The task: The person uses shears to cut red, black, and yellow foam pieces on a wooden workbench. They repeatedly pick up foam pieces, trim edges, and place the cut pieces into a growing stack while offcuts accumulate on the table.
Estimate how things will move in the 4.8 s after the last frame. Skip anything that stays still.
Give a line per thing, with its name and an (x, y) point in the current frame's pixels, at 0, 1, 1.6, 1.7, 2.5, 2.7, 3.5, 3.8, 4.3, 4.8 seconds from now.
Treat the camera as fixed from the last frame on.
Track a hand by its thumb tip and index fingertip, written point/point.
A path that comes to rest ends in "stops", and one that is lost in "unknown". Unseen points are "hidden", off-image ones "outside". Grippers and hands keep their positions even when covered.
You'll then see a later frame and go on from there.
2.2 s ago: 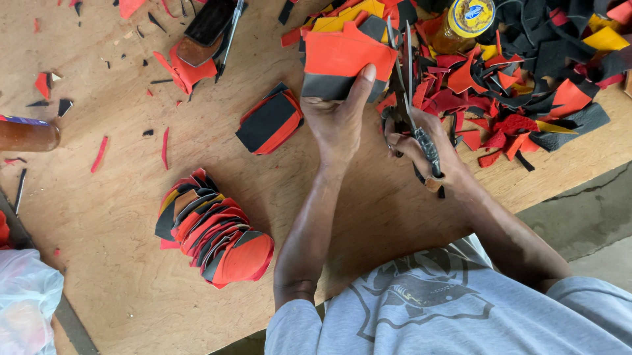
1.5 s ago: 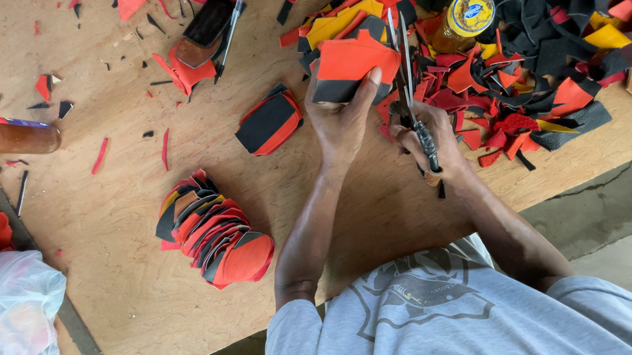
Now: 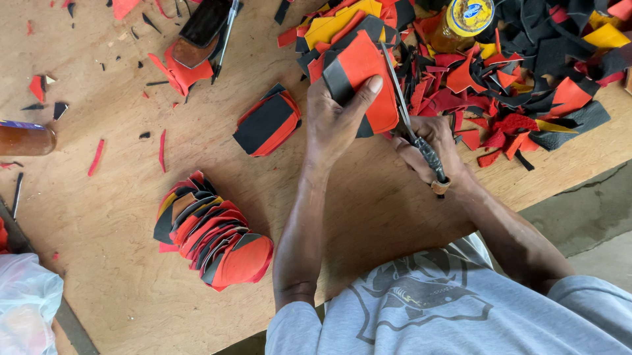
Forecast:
large metal shears: (409, 128) (424, 132) (428, 143) (434, 149) (419, 137) (419, 130) (438, 128) (422, 134) (399, 133) (401, 132)
red foam piece with black stripe: (361, 83) (378, 122) (372, 128) (378, 130) (279, 136) (282, 127) (260, 143) stops
yellow and black foam piece: hidden (359, 73) (359, 73) (359, 73) (359, 73) (359, 73) (359, 74) (361, 81) (335, 72) (339, 72)
left hand: (378, 79)/(376, 79) (393, 95)/(392, 93) (395, 114)/(383, 111) (403, 119)/(388, 118) (282, 121)/(286, 98) (283, 111)/(269, 83) (336, 77)/(330, 76) (337, 74)/(325, 55) (353, 75)/(335, 54) (356, 78)/(343, 65)
right hand: (400, 145)/(404, 150) (405, 150)/(403, 129) (419, 160)/(428, 160) (425, 164)/(431, 168) (405, 151)/(412, 161) (402, 145)/(410, 155) (419, 149)/(426, 145) (404, 155)/(414, 152) (382, 156)/(390, 154) (386, 148)/(393, 155)

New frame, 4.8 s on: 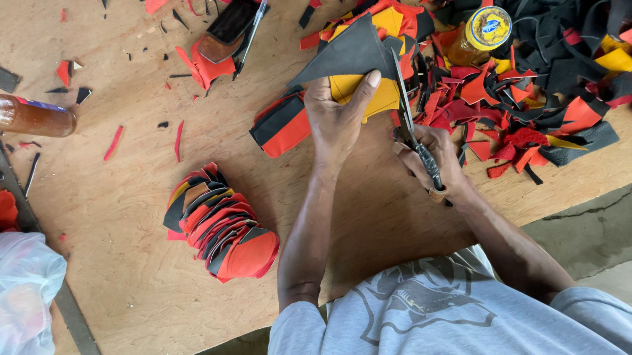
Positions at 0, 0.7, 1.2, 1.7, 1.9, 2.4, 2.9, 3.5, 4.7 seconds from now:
large metal shears: (412, 133) (422, 132) (440, 130) (432, 129) (413, 129) (415, 121) (415, 121) (418, 125) (417, 146)
yellow and black foam piece: (357, 69) (376, 77) (368, 64) (363, 67) (353, 72) (362, 80) stops
left hand: (374, 75)/(362, 63) (395, 88)/(386, 68) (370, 90)/(350, 66) (345, 79)/(338, 62) (369, 80)/(355, 51) (383, 85)/(371, 65) (383, 87)/(374, 68) stops
right hand: (396, 147)/(403, 155) (405, 144)/(406, 146) (421, 149)/(425, 148) (412, 141)/(421, 151) (396, 144)/(397, 150) (393, 142)/(392, 137) (398, 143)/(400, 141) (401, 143)/(403, 144) (410, 165)/(416, 169)

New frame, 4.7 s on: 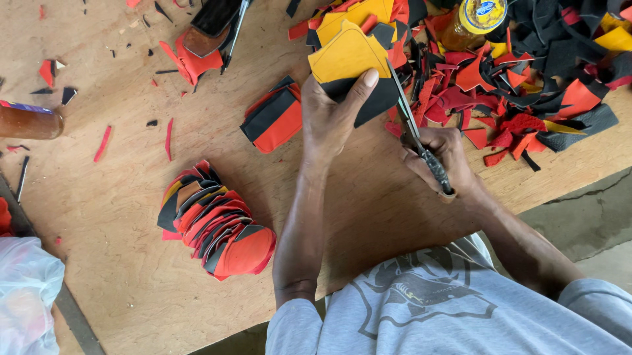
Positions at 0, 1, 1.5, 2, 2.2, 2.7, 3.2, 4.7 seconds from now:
large metal shears: (414, 136) (417, 131) (413, 135) (419, 130) (421, 134) (420, 146) (451, 178) (451, 101)
yellow and black foam piece: (355, 74) (378, 91) (377, 90) (371, 122) (369, 123) (370, 137) (404, 167) (277, 124)
red foam piece with black corner: hidden (361, 51) (361, 51) (361, 51) (361, 51) (361, 51) (361, 51) (376, 83)
left hand: (373, 73)/(370, 55) (392, 87)/(395, 82) (384, 76)/(381, 52) (390, 104)/(392, 94) (389, 112)/(385, 100) (383, 119)/(386, 108) (420, 152)/(400, 149) (356, 95)/(346, 84)
right hand: (407, 156)/(413, 160) (404, 146)/(405, 144) (404, 150)/(412, 158) (407, 154)/(411, 145) (414, 155)/(419, 152) (406, 168)/(412, 152) (445, 195)/(446, 193) (430, 125)/(430, 132)

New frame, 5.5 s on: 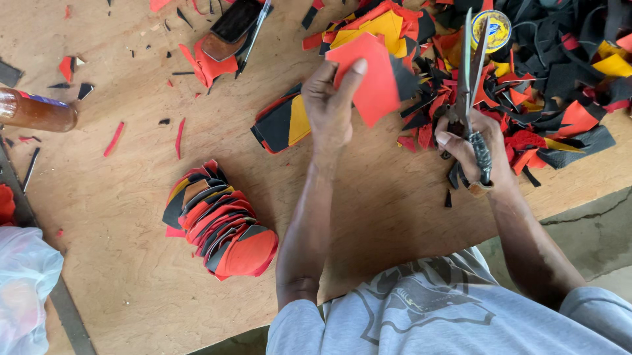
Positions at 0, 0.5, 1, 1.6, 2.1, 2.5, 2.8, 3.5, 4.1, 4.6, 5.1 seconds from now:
large metal shears: (466, 113) (431, 133) (420, 130) (420, 121) (420, 119) (420, 120) (425, 117) (433, 114) (486, 72) (445, 83) (407, 119)
red foam piece with black corner: (370, 77) (354, 65) (356, 53) (374, 65) (381, 64) (381, 66) (390, 68) (409, 83) (405, 96) (364, 70) (343, 70)
left hand: (361, 63)/(361, 66) (337, 49)/(342, 48) (354, 65)/(347, 43) (379, 78)/(361, 54) (383, 78)/(366, 55) (384, 81)/(364, 52) (391, 87)/(375, 58) (411, 104)/(406, 78) (390, 112)/(396, 89) (392, 72)/(389, 65) (380, 67)/(379, 66)
right hand: (440, 136)/(443, 136) (413, 151)/(422, 158) (404, 150)/(407, 154) (402, 140)/(403, 137) (407, 136)/(402, 128) (409, 132)/(409, 138) (407, 128)/(407, 128) (412, 128)/(415, 137) (442, 102)/(436, 84) (416, 113)/(417, 112) (393, 142)/(396, 134)

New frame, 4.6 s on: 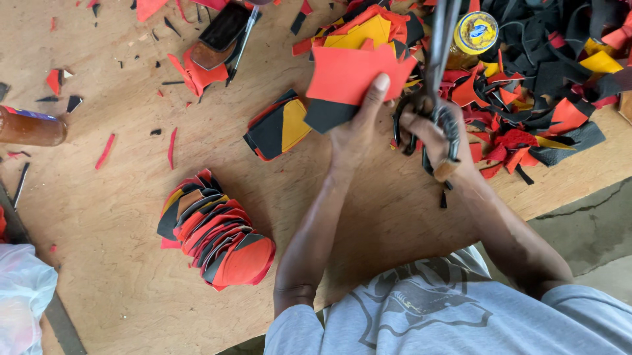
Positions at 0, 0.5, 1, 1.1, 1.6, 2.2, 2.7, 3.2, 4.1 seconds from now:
large metal shears: (434, 89) (398, 125) (399, 121) (400, 120) (404, 123) (412, 132) (414, 128) (418, 128) (420, 131)
red foam piece with black corner: (354, 82) (337, 81) (339, 82) (339, 82) (344, 83) (350, 68) (366, 77) (368, 84) (378, 100)
left hand: (382, 79)/(379, 72) (370, 75)/(369, 74) (373, 79)/(374, 77) (375, 78)/(375, 80) (380, 79)/(373, 66) (365, 83)/(365, 76) (382, 87)/(377, 81) (387, 92)/(382, 82) (391, 96)/(389, 90)
right hand: (407, 119)/(408, 118) (385, 147)/(388, 140) (388, 147)/(389, 143) (391, 147)/(393, 144) (390, 141)/(394, 154) (395, 156)/(396, 150) (397, 150)/(399, 139) (405, 147)/(408, 151) (401, 145)/(401, 146)

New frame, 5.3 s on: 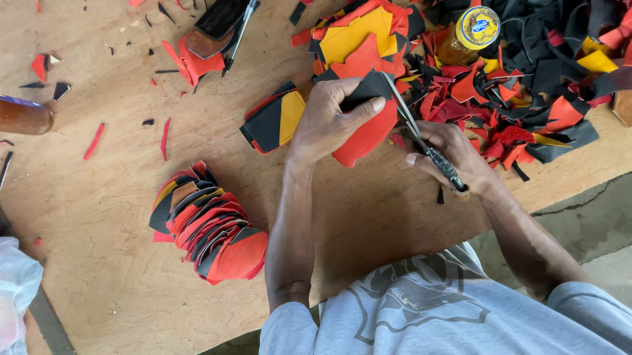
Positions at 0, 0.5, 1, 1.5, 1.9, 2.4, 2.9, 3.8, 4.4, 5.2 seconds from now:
large metal shears: (419, 140) (419, 148) (432, 151) (446, 151) (451, 151) (416, 134) (398, 133) (431, 122) (438, 119) (410, 130)
red foam piece with black corner: (365, 117) (364, 127) (393, 133) (413, 131) (413, 134) (301, 131) (298, 119) (277, 117) stops
red foam piece with dark gray end: (357, 62) (357, 62) (357, 62) (357, 62) (357, 62) (357, 62) (357, 62) (371, 82) (382, 64) (334, 46)
left hand: (383, 102)/(378, 102) (380, 108)/(375, 110) (408, 117)/(384, 122) (432, 116)/(421, 117) (433, 126)/(417, 120) (316, 114)/(319, 101) (316, 117)/(283, 84) (356, 97)/(355, 74) (357, 58)/(349, 44) (351, 62)/(347, 50)
right hand: (409, 161)/(417, 154) (414, 163)/(427, 165) (425, 168)/(433, 163) (436, 170)/(439, 180) (434, 168)/(437, 178) (400, 156)/(401, 152) (385, 152)/(393, 156) (412, 138)/(419, 146) (420, 139)/(421, 145) (394, 155)/(396, 153)

